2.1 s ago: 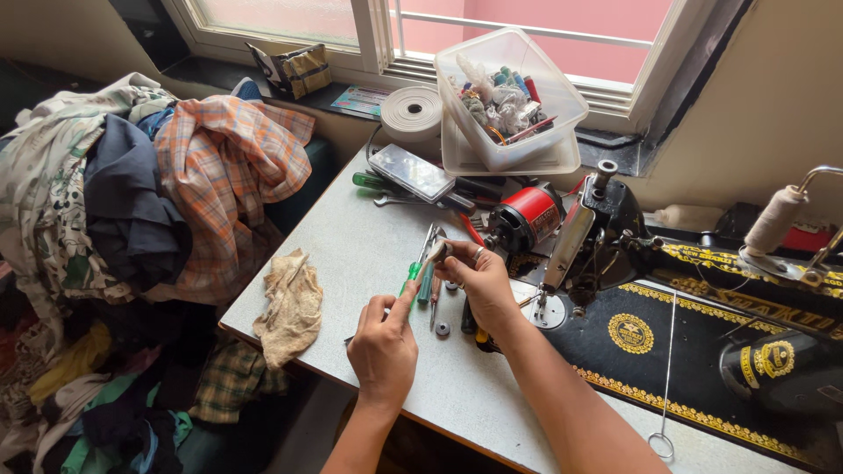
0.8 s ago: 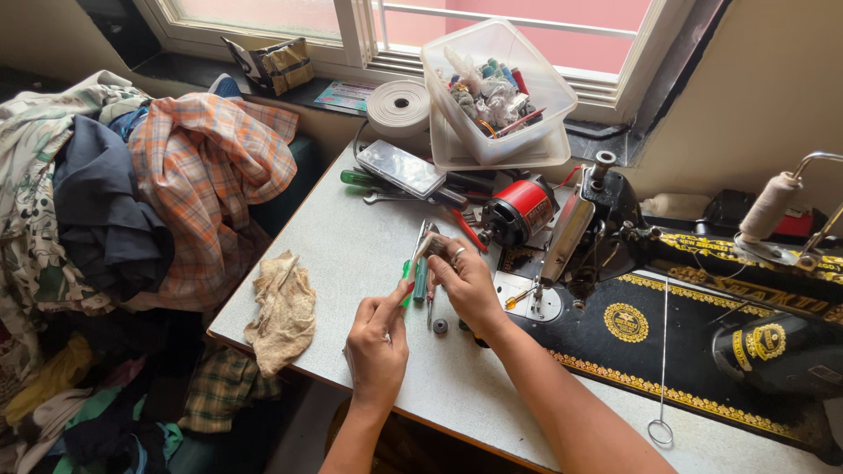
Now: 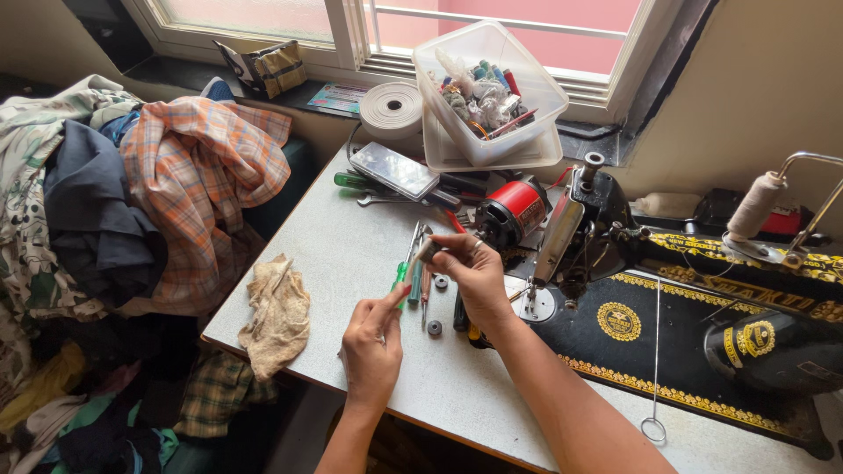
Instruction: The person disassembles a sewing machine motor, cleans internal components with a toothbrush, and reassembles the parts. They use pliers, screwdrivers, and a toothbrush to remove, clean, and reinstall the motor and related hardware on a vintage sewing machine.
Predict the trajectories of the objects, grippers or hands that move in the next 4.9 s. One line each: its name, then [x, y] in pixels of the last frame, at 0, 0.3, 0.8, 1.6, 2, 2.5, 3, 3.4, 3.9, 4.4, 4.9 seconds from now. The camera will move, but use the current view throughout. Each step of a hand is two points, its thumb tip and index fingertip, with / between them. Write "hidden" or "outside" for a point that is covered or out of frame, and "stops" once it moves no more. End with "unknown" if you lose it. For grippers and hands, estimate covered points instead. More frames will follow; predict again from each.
red and white toothbrush: [410, 273] [395, 275] [408, 276] [416, 277] [421, 277] [408, 274] [396, 271] [398, 267] [399, 272] [398, 275] [392, 274]
round metal bobbin case: [433, 249] [435, 250] [441, 244] [441, 250] [444, 250] [442, 246] [488, 97] hidden hidden hidden hidden
left hand: [400, 316]/[403, 286] [388, 315]/[388, 282] [392, 318]/[397, 287] [396, 315]/[399, 287] [406, 316]/[413, 288] [400, 310]/[401, 282] [391, 310]/[387, 282] [391, 310]/[388, 282] [391, 312]/[391, 287] [390, 312]/[389, 284] [383, 313]/[382, 285]
right hand: [436, 256]/[436, 240] [437, 258]/[432, 238] [447, 249]/[438, 235] [449, 246]/[446, 246] [454, 239]/[449, 242] [450, 241]/[440, 244] [479, 94]/[494, 93] [433, 238]/[433, 234] [446, 245]/[447, 246] [439, 257]/[433, 249] [438, 255]/[435, 247]

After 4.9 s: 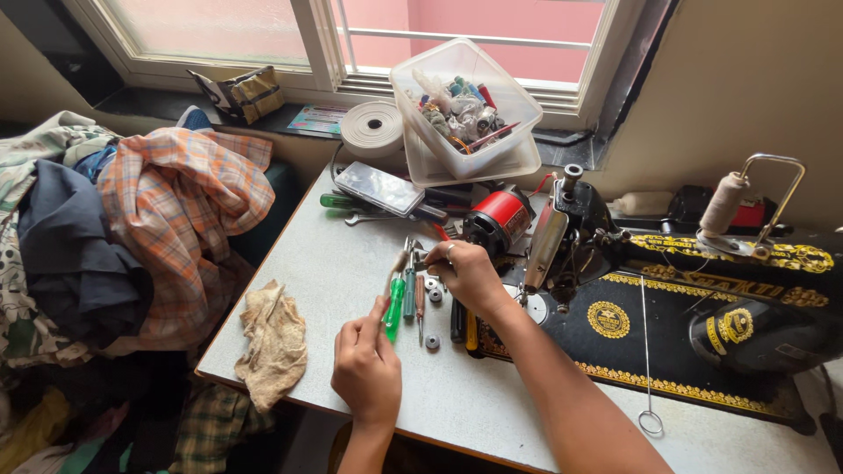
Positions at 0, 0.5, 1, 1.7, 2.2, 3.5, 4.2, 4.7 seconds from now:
small metal presser foot: [421, 263] [419, 259] [433, 253] [423, 255] [460, 120] hidden hidden hidden
small metal presser foot: [439, 280] [439, 280] [439, 280] [439, 280] [439, 280] [423, 255] stops
right hand: [433, 266]/[429, 259] [430, 263]/[428, 258] [433, 265]/[435, 256] [431, 260]/[434, 255] [452, 121]/[460, 131] [439, 247]/[436, 242] [443, 250]/[438, 243] [442, 254]/[437, 247]

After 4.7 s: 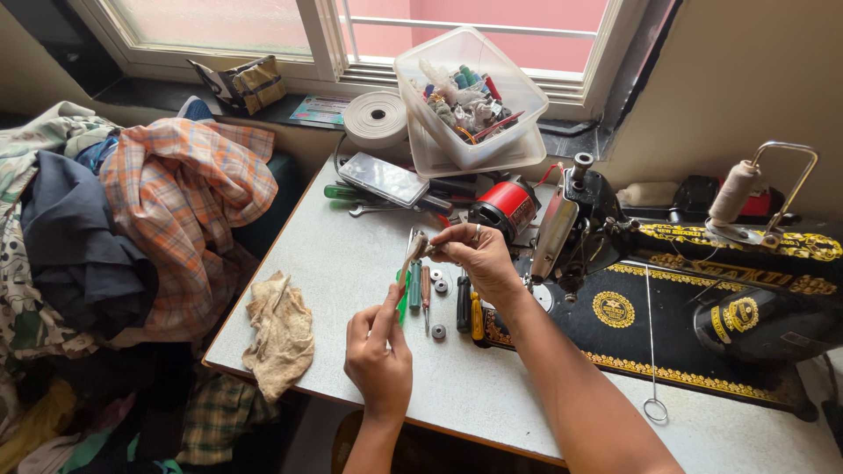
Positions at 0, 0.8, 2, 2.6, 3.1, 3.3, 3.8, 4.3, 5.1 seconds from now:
red and white toothbrush: [403, 276] [408, 283] [394, 277] [365, 282] [380, 290] [381, 263] [381, 263] [381, 263] [380, 292]
small shiny metal bobbin: [448, 259] [448, 259] [448, 259] [442, 268] [438, 276] [437, 273] [445, 265] [429, 275] [447, 264]
left hand: [400, 318]/[395, 289] [399, 323]/[400, 293] [393, 315]/[388, 288] [377, 329]/[366, 287] [397, 305]/[395, 278] [440, 283]/[439, 280] [407, 275]/[405, 264] [422, 278]/[425, 281] [376, 306]/[365, 307]
right hand: [446, 245]/[441, 238] [446, 235]/[444, 233] [449, 158]/[451, 163] [455, 262]/[453, 263] [440, 285]/[435, 266] [443, 282]/[440, 265] [444, 272]/[442, 256] [440, 289]/[434, 274] [451, 271]/[446, 251]

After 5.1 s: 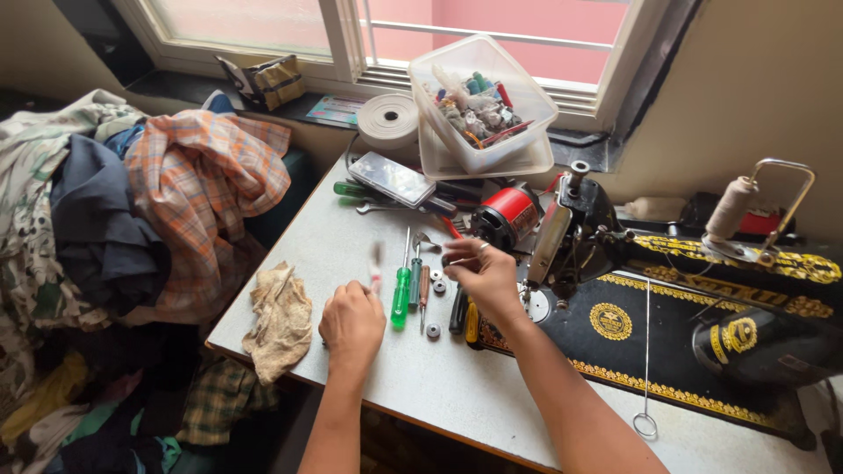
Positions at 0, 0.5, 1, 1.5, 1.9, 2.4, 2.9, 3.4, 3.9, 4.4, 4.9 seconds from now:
red and white toothbrush: [375, 280] [380, 287] [371, 298] stops
silver metal bobbin: [436, 275] [436, 275] [436, 275] [430, 265] [425, 256] [442, 252] [431, 264] [432, 255] [434, 260] [445, 243] [460, 214]
left hand: [374, 297]/[363, 297] [385, 303]/[373, 299] [418, 265]/[413, 263] [439, 263]/[433, 261] [425, 255]/[416, 244] [436, 265]/[442, 273] [419, 242]/[418, 243] [424, 247]/[424, 251] [427, 250]/[427, 250] [441, 275]/[442, 272] [435, 296]/[431, 281]
right hand: [449, 267]/[446, 247] [453, 267]/[451, 249] [462, 259]/[453, 251] [476, 250]/[471, 245] [428, 268]/[435, 249] [444, 258]/[435, 247] [436, 269]/[431, 256] [438, 260]/[434, 245] [436, 262]/[434, 255] [453, 243]/[442, 233] [478, 203]/[468, 202]

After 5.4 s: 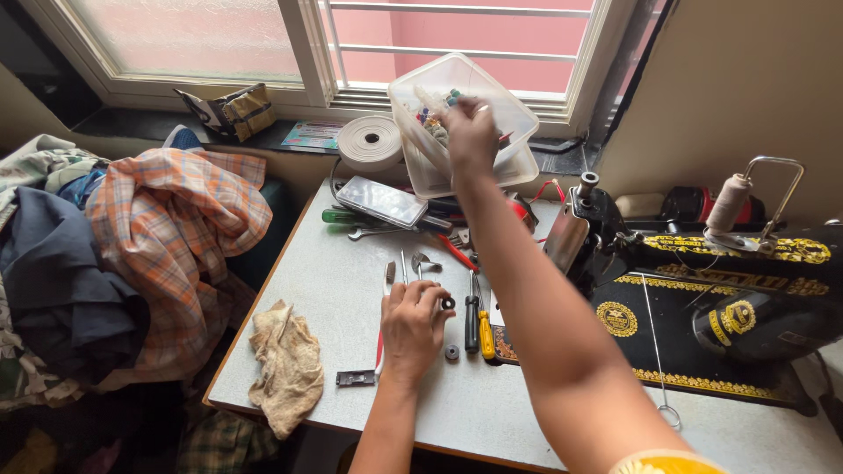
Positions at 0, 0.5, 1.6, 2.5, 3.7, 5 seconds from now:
red and white toothbrush: [383, 323] [383, 323] [383, 323] [383, 323] [383, 323] [380, 288]
metal bobbin with dark thread: [447, 303] [431, 291] [445, 294] [438, 298] hidden hidden
left hand: [452, 311]/[445, 296] [432, 300]/[428, 282] [455, 308]/[432, 275] [432, 302]/[434, 305] [391, 320]/[386, 300] [383, 317]/[379, 301]
right hand: [452, 107]/[454, 104] [436, 297]/[436, 279] [453, 297]/[442, 284] [447, 310]/[443, 292] [426, 165]/[432, 169] [434, 150]/[449, 143]

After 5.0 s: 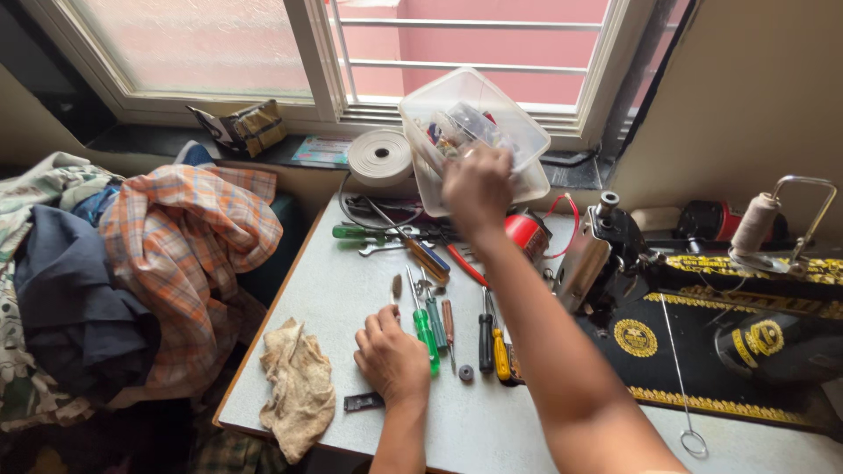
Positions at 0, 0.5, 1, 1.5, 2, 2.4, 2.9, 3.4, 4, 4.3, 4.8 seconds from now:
red and white toothbrush: [395, 303] [408, 315] [434, 331] [421, 319] [424, 324] [379, 282] [375, 245] [369, 248] [371, 242] [375, 235] [375, 235]
green-handled screwdriver: [420, 320] [420, 320] [420, 320] [420, 320] [420, 320] [420, 320] [420, 320] [420, 320] [437, 267] [457, 250] [466, 248]
small brown-handled screwdriver: [448, 328] [456, 331] [469, 287] [465, 284] [469, 286] [459, 267] [464, 155] hidden hidden hidden hidden
left hand: [395, 330]/[391, 314] [401, 331]/[391, 305] [411, 357]/[402, 326] [400, 334]/[396, 306] [408, 334]/[405, 304] [367, 299]/[359, 278] [382, 265]/[377, 246] [383, 264]/[375, 249] [380, 253]/[382, 240] [381, 257]/[378, 240] [364, 257]/[360, 238]
right hand: [448, 163]/[463, 156] [466, 315]/[449, 306] [487, 288]/[476, 279] [475, 279]/[466, 293] [475, 274]/[465, 297] [477, 265]/[466, 271] [468, 174]/[476, 167] [425, 282]/[440, 268] [452, 276]/[453, 285] [475, 259]/[469, 263] [477, 252]/[474, 253]

